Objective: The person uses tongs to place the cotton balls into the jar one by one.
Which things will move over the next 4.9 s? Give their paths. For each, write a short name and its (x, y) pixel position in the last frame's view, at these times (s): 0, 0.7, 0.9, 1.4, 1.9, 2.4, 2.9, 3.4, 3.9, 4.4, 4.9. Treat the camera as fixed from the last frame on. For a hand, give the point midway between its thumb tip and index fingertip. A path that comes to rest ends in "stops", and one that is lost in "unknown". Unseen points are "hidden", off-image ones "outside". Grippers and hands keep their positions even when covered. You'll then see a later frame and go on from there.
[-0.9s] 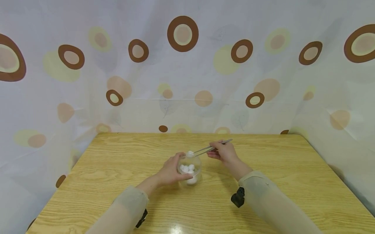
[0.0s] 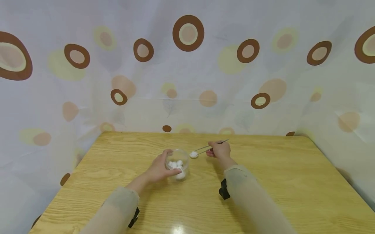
clear plastic jar: (178, 165) (177, 165) (178, 164) (178, 165) (177, 164) (183, 166) (189, 167) (197, 169) (200, 170) stops
metal tongs: (211, 147) (208, 148) (209, 149) (211, 150) (218, 148) (225, 146) (226, 145) (224, 146) (223, 150) stops
white cotton ball: (194, 155) (194, 153) (194, 154) (196, 154) (201, 151) (207, 149) (206, 149) (204, 152) (203, 157) (201, 159) (201, 167)
left hand: (182, 158) (182, 159) (182, 158) (182, 158) (182, 158) (187, 160) (193, 161) (201, 162) stops
right hand: (214, 142) (211, 144) (212, 144) (214, 146) (221, 144) (226, 142) (226, 140) (225, 142) (224, 146) stops

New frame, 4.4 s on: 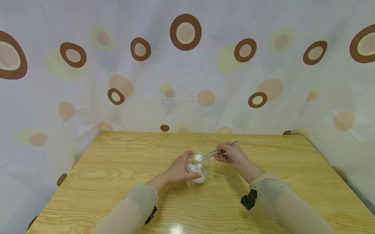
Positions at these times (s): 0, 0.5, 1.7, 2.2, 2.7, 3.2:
metal tongs: (219, 151) (219, 151) (230, 153) (229, 159) (229, 166) (227, 169)
white cotton ball: (199, 158) (199, 166) hidden hidden hidden hidden
left hand: (202, 162) (202, 161) (202, 161) (205, 159) (194, 159) (187, 159)
right hand: (220, 146) (220, 146) (228, 150) (228, 153) (228, 159) (226, 162)

